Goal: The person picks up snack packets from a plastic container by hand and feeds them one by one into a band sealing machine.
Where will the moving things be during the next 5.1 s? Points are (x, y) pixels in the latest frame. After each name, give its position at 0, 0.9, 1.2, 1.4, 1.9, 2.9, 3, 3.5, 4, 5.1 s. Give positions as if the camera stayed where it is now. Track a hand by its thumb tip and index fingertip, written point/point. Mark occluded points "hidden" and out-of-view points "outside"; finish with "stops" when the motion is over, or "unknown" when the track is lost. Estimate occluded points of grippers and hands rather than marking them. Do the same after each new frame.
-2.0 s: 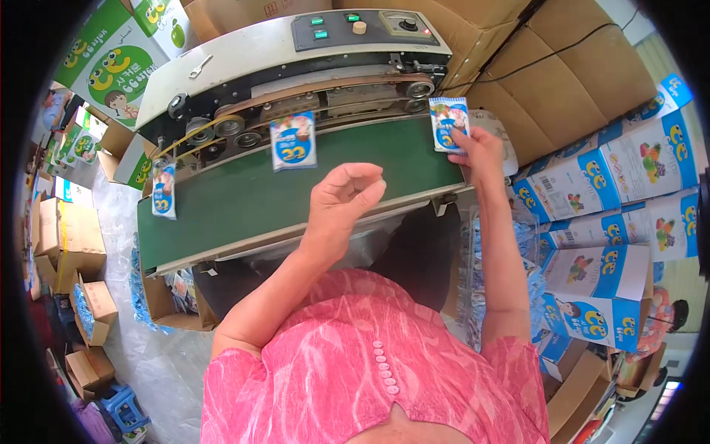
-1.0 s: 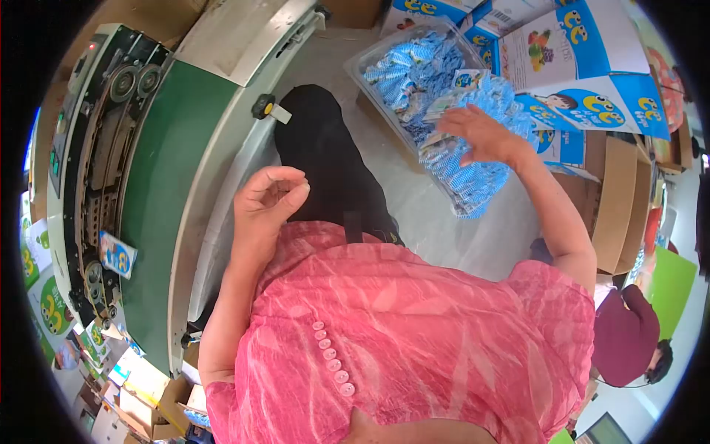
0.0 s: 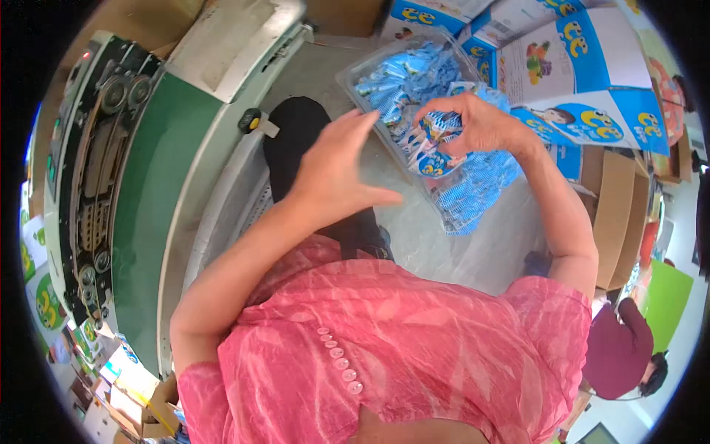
bunch of blue snack packets: (436, 142) (148, 80) (114, 217) (125, 258) (116, 271) (134, 270) (130, 267) (119, 276) (117, 262) (114, 269)
blue and white snack packet: hidden (130, 23) (96, 118) (110, 177) (116, 113) (88, 288) (88, 288) (88, 288) (88, 288) hidden
blue and white snack packet: hidden hidden hidden hidden hidden (125, 195) (140, 127) (131, 132) stops
left hand: (387, 185)/(374, 112) (174, 90)/(152, 57) (142, 251)/(112, 186) (149, 293)/(114, 232) (136, 291)/(114, 259) (148, 291)/(125, 246) (147, 289)/(122, 246) (129, 291)/(109, 256) (123, 278)/(109, 246) (123, 285)/(106, 249)
right hand: (446, 150)/(420, 126) (160, 40)/outside (124, 98)/(125, 103) (136, 175)/(145, 170) (154, 95)/(162, 96) (132, 198)/(136, 195) (143, 133)/(148, 135) (129, 110)/(138, 104) (114, 241)/(114, 233) (119, 143)/(128, 127)

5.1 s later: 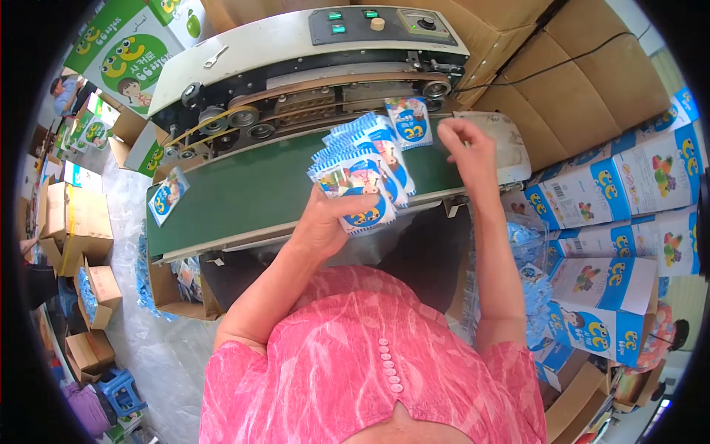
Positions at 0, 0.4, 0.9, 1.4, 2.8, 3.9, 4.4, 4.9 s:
bunch of blue snack packets: (361, 175) (369, 178) (381, 177) (379, 183) (353, 176) (270, 218) (338, 178) (358, 171)
blue and white snack packet: hidden hidden (409, 121) (470, 134) (359, 116) hidden hidden hidden
blue and white snack packet: hidden hidden hidden hidden hidden (305, 166) (458, 119) (373, 110)
left hand: (377, 198)/(374, 159) (384, 204)/(384, 167) (391, 200)/(391, 161) (398, 207)/(392, 170) (368, 196)/(361, 156) (259, 248)/(287, 190) (341, 201)/(346, 162) (370, 194)/(367, 150)
right hand: (441, 130)/(442, 126) (435, 153)/(422, 146) (436, 158)/(428, 151) (466, 142)/(464, 137) (401, 171)/(395, 167) (302, 189)/(291, 180) (463, 120)/(460, 119) (410, 165)/(401, 157)

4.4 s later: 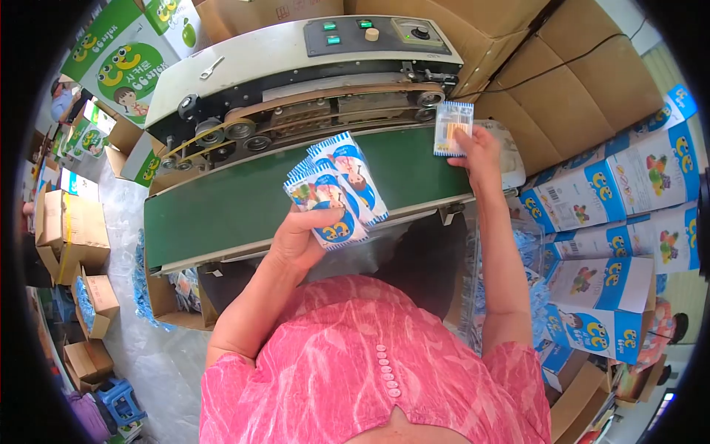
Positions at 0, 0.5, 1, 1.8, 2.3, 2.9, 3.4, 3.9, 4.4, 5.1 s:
bunch of blue snack packets: (335, 191) (355, 183) (366, 190) (362, 184) (362, 193) (371, 185) (365, 192) (369, 191) (359, 196) (340, 193)
blue and white snack packet: (453, 129) (369, 123) (369, 123) (369, 123) hidden hidden hidden hidden hidden hidden
blue and white snack packet: hidden hidden (425, 166) (408, 132) (408, 132) (408, 132) (408, 132) hidden hidden hidden
blue and white snack packet: hidden hidden hidden (391, 163) (463, 135) (363, 131) (363, 131) (363, 131) hidden hidden
blue and white snack packet: hidden hidden hidden hidden hidden (403, 169) (419, 186) (441, 127) (352, 136) (352, 136)
blue and white snack packet: hidden hidden hidden hidden hidden hidden hidden (395, 175) (421, 162) (436, 143)
left hand: (339, 214)/(343, 174) (367, 206)/(364, 162) (389, 212)/(386, 175) (378, 208)/(372, 173) (381, 208)/(375, 177) (384, 196)/(383, 170) (391, 201)/(387, 175) (382, 203)/(379, 177) (383, 196)/(377, 175) (363, 195)/(356, 175)
right hand: (457, 129)/(455, 128) (406, 177)/(397, 168) (421, 181)/(414, 178) (440, 131)/(442, 130) (470, 139)/(466, 144) (413, 181)/(405, 182) (432, 183)/(427, 178) (445, 128)/(443, 129) (428, 172)/(421, 171) (445, 140)/(443, 142)

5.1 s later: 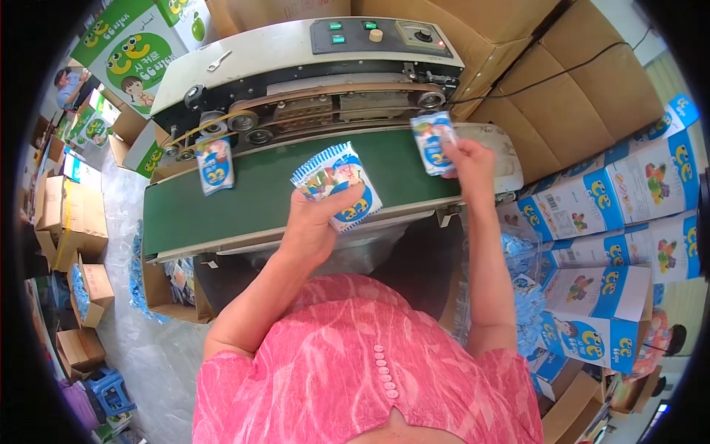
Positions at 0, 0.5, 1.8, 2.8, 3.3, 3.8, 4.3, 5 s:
bunch of blue snack packets: (337, 185) (343, 186) (356, 177) (366, 172) hidden hidden hidden hidden
blue and white snack packet: (435, 143) (412, 134) (412, 134) hidden hidden hidden hidden hidden
blue and white snack packet: hidden hidden (432, 131) (242, 157) (242, 157) hidden hidden hidden
blue and white snack packet: hidden hidden hidden (437, 129) (252, 177) (252, 177) (252, 177) hidden
blue and white snack packet: hidden hidden hidden hidden (382, 185) (441, 127) (388, 154) (388, 154)
left hand: (360, 188)/(354, 169) (362, 189)/(356, 171) (362, 177)/(365, 166) (370, 176)/(375, 164) (382, 187)/(387, 174) (386, 192)/(391, 184) (434, 257)/(439, 248) (450, 265)/(451, 258)
right hand: (444, 140)/(442, 143) (428, 128)/(427, 127) (440, 130)/(438, 131) (449, 131)/(451, 130) (390, 209)/(385, 202) (445, 134)/(441, 137) (533, 267)/(536, 259) (511, 299)/(500, 288)

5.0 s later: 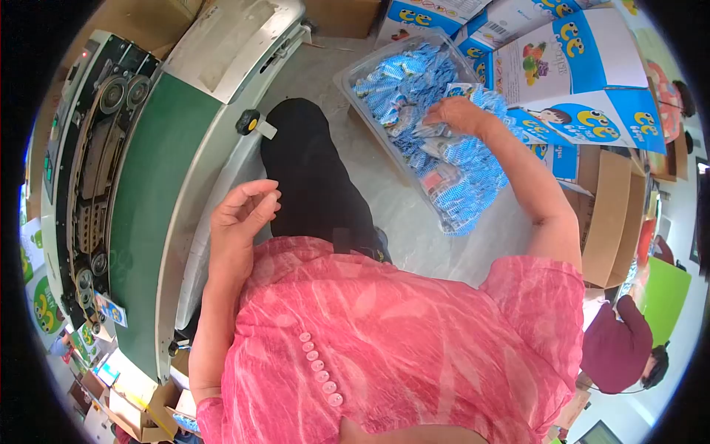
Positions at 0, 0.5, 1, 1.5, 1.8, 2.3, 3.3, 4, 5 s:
bunch of blue snack packets: (436, 124) (446, 85) (188, 10) (167, 36) (127, 174) (118, 282) (121, 273) (111, 271) (113, 281)
blue and white snack packet: hidden hidden hidden outside (99, 98) (132, 94) (89, 303) (89, 303) hidden
blue and white snack packet: hidden hidden hidden hidden hidden hidden (135, 98) (76, 250) (76, 250)
blue and white snack packet: hidden hidden hidden hidden hidden hidden hidden (99, 220) (128, 154)
left hand: (273, 201)/(273, 186) (350, 168)/(336, 122) (220, 46)/(201, 20) (204, 63)/(155, 40) (166, 192)/(126, 155) (145, 298)/(108, 259) (145, 287)/(118, 254) (123, 275)/(103, 251) (131, 289)/(109, 263)
right hand: (451, 126)/(426, 122) (466, 77)/(441, 66) unknown

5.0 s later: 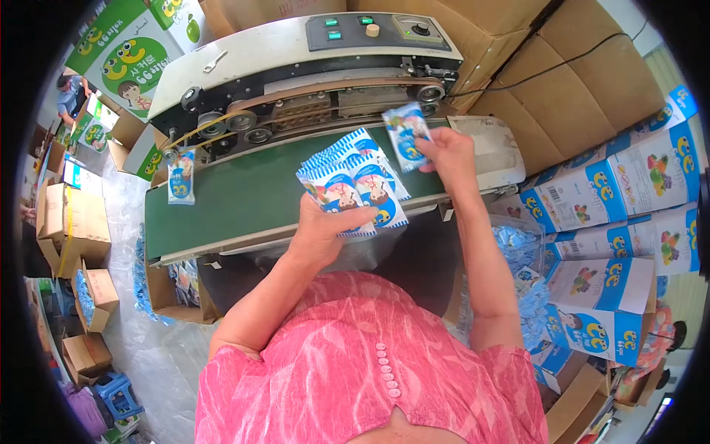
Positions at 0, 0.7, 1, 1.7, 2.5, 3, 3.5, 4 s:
bunch of blue snack packets: (353, 184) (353, 188) (353, 183) (353, 173) (353, 184) (340, 176) (353, 186) (355, 179)
blue and white snack packet: (407, 137) (390, 125) (390, 125) (390, 125) hidden hidden hidden hidden
blue and white snack packet: hidden hidden (446, 144) (365, 120) (365, 120) (365, 120) hidden hidden
blue and white snack packet: hidden hidden hidden hidden (461, 126) (333, 127) stops
blue and white snack packet: hidden hidden hidden hidden hidden hidden (373, 177) (396, 163)
right hand: (415, 139)/(416, 138) (415, 156)/(414, 146) (447, 158)/(438, 155) (398, 187)/(395, 180) (469, 134)/(466, 136) (376, 193)/(371, 189) (407, 186)/(409, 189) (413, 182)/(407, 179)

